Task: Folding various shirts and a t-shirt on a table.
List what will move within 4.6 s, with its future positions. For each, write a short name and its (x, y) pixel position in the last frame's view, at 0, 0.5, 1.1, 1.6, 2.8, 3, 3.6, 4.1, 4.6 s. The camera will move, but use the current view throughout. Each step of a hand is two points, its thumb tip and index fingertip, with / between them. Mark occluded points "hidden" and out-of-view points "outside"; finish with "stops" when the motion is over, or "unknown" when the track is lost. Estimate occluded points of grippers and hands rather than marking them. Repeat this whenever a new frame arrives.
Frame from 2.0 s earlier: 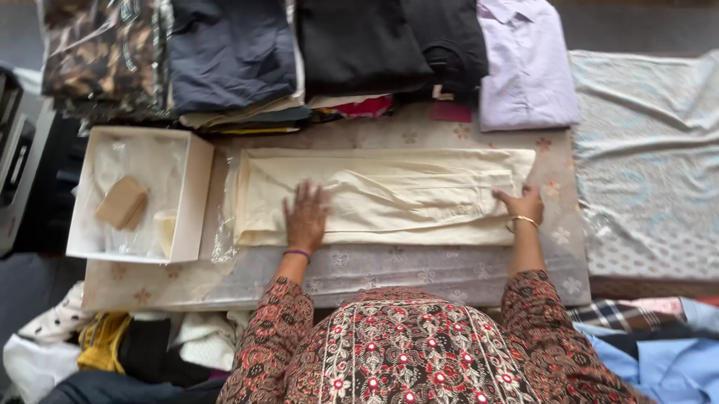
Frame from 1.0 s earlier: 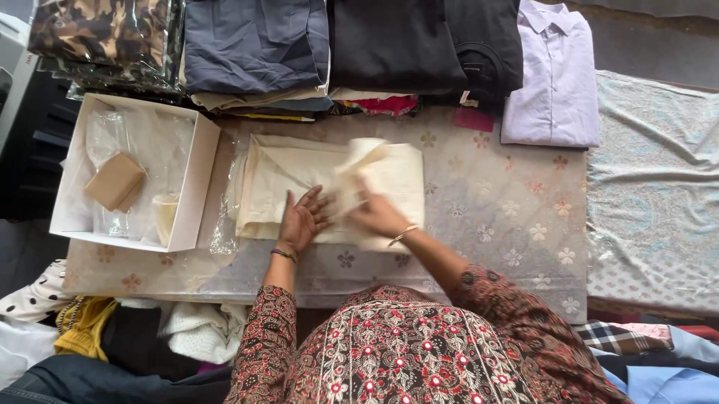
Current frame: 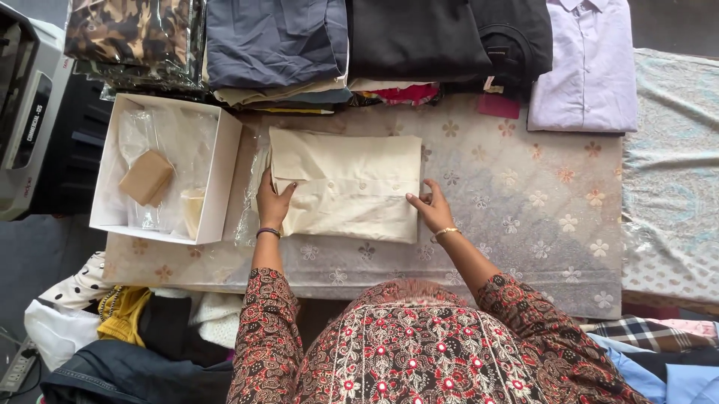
cream button-up shirt: (346, 185) (382, 185) (381, 188) (384, 188) stops
left hand: (294, 184)/(277, 164) (351, 195)/(336, 174) (330, 178)/(321, 173) (332, 172)/(327, 171) (374, 176)/(365, 146) (373, 176)/(365, 146) (379, 175)/(372, 145) (358, 176)/(350, 149) (377, 205)/(368, 176)
right hand: (407, 197)/(426, 177) (467, 204)/(479, 185) (453, 218)/(458, 207) (439, 218)/(442, 206) (466, 128)/(460, 126) (459, 127)/(453, 138) (410, 173)/(414, 149) (445, 182)/(455, 159) (417, 225)/(419, 197)

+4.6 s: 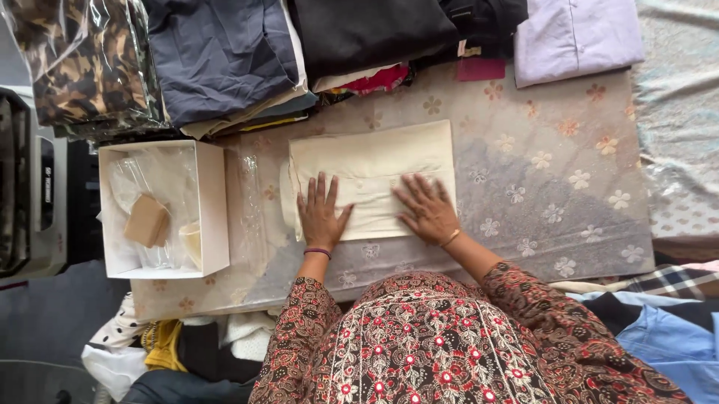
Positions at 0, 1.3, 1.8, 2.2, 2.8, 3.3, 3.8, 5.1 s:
cream button-up shirt: (372, 183) (356, 184) (379, 181) (385, 183) (384, 184) (413, 203) (418, 204) (553, 157)
left hand: (352, 203)/(336, 175) (328, 194)/(323, 184) (319, 191)/(300, 170) (312, 231)/(300, 223) (326, 197)/(321, 192) (342, 181)/(343, 180) (378, 231)/(355, 208) (500, 144)/(508, 71)
right hand: (396, 215)/(392, 186) (411, 219)/(399, 226) (460, 200)/(448, 189) (472, 172)/(497, 148) (470, 172)/(478, 167) (490, 247)/(492, 236) (463, 182)/(468, 184) (619, 164)/(628, 140)

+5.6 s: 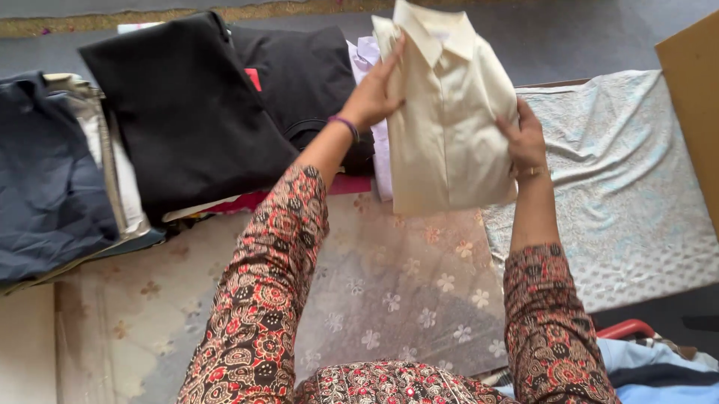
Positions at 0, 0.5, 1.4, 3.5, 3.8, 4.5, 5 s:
cream button-up shirt: (447, 112) (419, 93) (415, 147) stops
light blue shirt: (663, 382) (663, 382) (663, 382) outside (339, 372) (292, 321) (309, 310)
left hand: (404, 101)/(402, 32) (361, 63)/(366, 23) (371, 261)/(368, 226) unknown
right hand: (494, 116)/(503, 94) (463, 109)/(473, 79) (418, 209)/(436, 181) outside outside (350, 369)/(354, 350) (361, 336)/(366, 326)

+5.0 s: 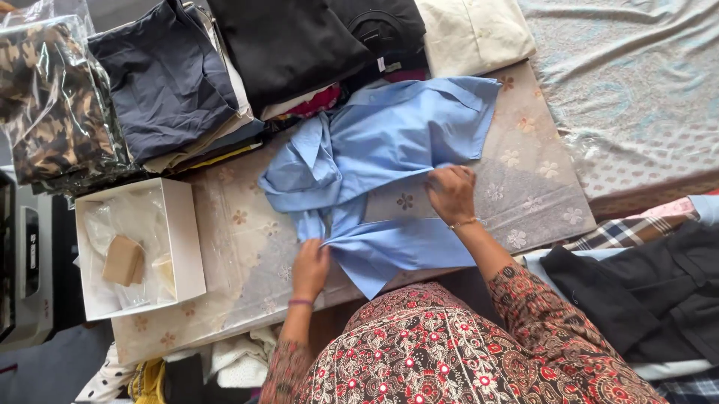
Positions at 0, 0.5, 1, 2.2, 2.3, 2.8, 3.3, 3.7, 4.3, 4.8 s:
light blue shirt: (376, 168) (317, 235) (309, 354) (344, 206) (346, 201) (334, 180) (346, 181) (340, 184) (353, 188) (354, 204)
left hand: (327, 247)/(321, 243) outside/(103, 397) outside (237, 230)/(230, 224) (221, 220)/(219, 212) (351, 262)/(357, 252) (352, 252)/(348, 239) (328, 270)/(325, 260) (265, 282)/(264, 287) (225, 291)/(219, 292)
right hand: (425, 188)/(430, 176) (450, 208)/(432, 196) (508, 292)/(485, 282) (443, 120)/(449, 117) (449, 104)/(455, 104) (434, 169)/(441, 158) (442, 223)/(437, 213) (468, 189)/(463, 181) (478, 182)/(492, 165) (503, 204)/(516, 191)

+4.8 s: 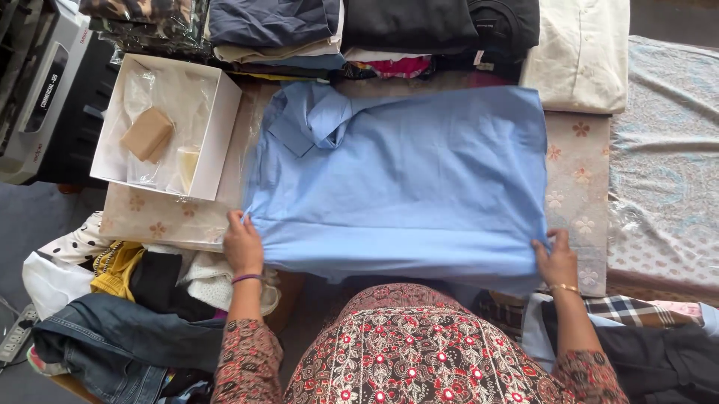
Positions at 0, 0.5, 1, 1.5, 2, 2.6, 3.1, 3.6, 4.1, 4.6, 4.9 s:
light blue shirt: (399, 185) (398, 195) (395, 196) (395, 196) (395, 196) (395, 196) (400, 199) (397, 221) (398, 225) (392, 223) (385, 218)
left hand: (247, 216)/(241, 215) (253, 202)/(237, 206) (337, 215)/(334, 193) (330, 177)/(315, 159) (334, 152)/(321, 143) (344, 135)/(315, 95) (273, 124)/(268, 106) (292, 246)/(284, 236) (288, 177)/(264, 162) (275, 144)/(250, 128) (273, 143)/(272, 138)
right hand: (537, 240)/(553, 234) (519, 280)/(545, 250) (453, 225)/(463, 202) (523, 172)/(547, 151) (412, 182)/(417, 153) (511, 126)/(506, 103) (519, 136)/(516, 132) (511, 198)/(505, 190) (513, 202)/(507, 195) (519, 212)/(514, 206) (523, 202)/(521, 190)

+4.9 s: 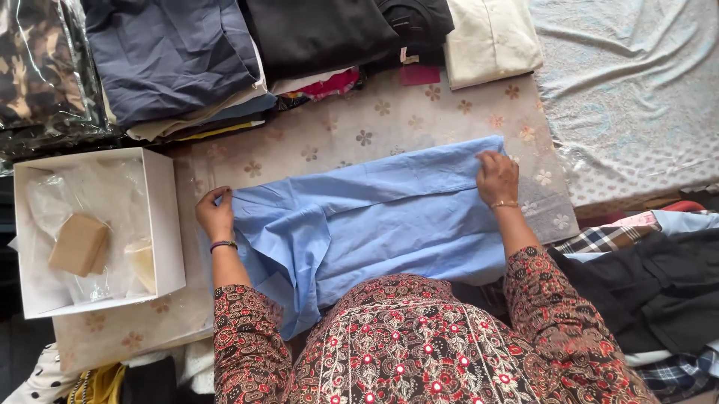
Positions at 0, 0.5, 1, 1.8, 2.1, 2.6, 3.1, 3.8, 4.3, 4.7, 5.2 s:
light blue shirt: (365, 224) (369, 203) (368, 184) (373, 185) (373, 185) (377, 187) (390, 177) (390, 177) (390, 177) (371, 193) (375, 206)
left hand: (228, 191)/(226, 187) (218, 168)/(217, 157) (222, 134)/(222, 123) (252, 171)/(231, 154) (252, 171)/(229, 153) (252, 170)/(227, 148) (300, 174)/(250, 142) (282, 165)/(245, 144) (253, 164)/(233, 152) (305, 304)/(286, 290) (332, 246)/(333, 239)
right hand: (481, 166)/(476, 157) (489, 125)/(489, 123) (483, 100)/(482, 99) (471, 140)/(467, 134) (469, 141)/(468, 131) (481, 145)/(475, 141) (373, 163)/(378, 137) (379, 153)/(387, 127) (442, 130)/(461, 105) (406, 167)/(404, 155) (350, 206)/(325, 174)

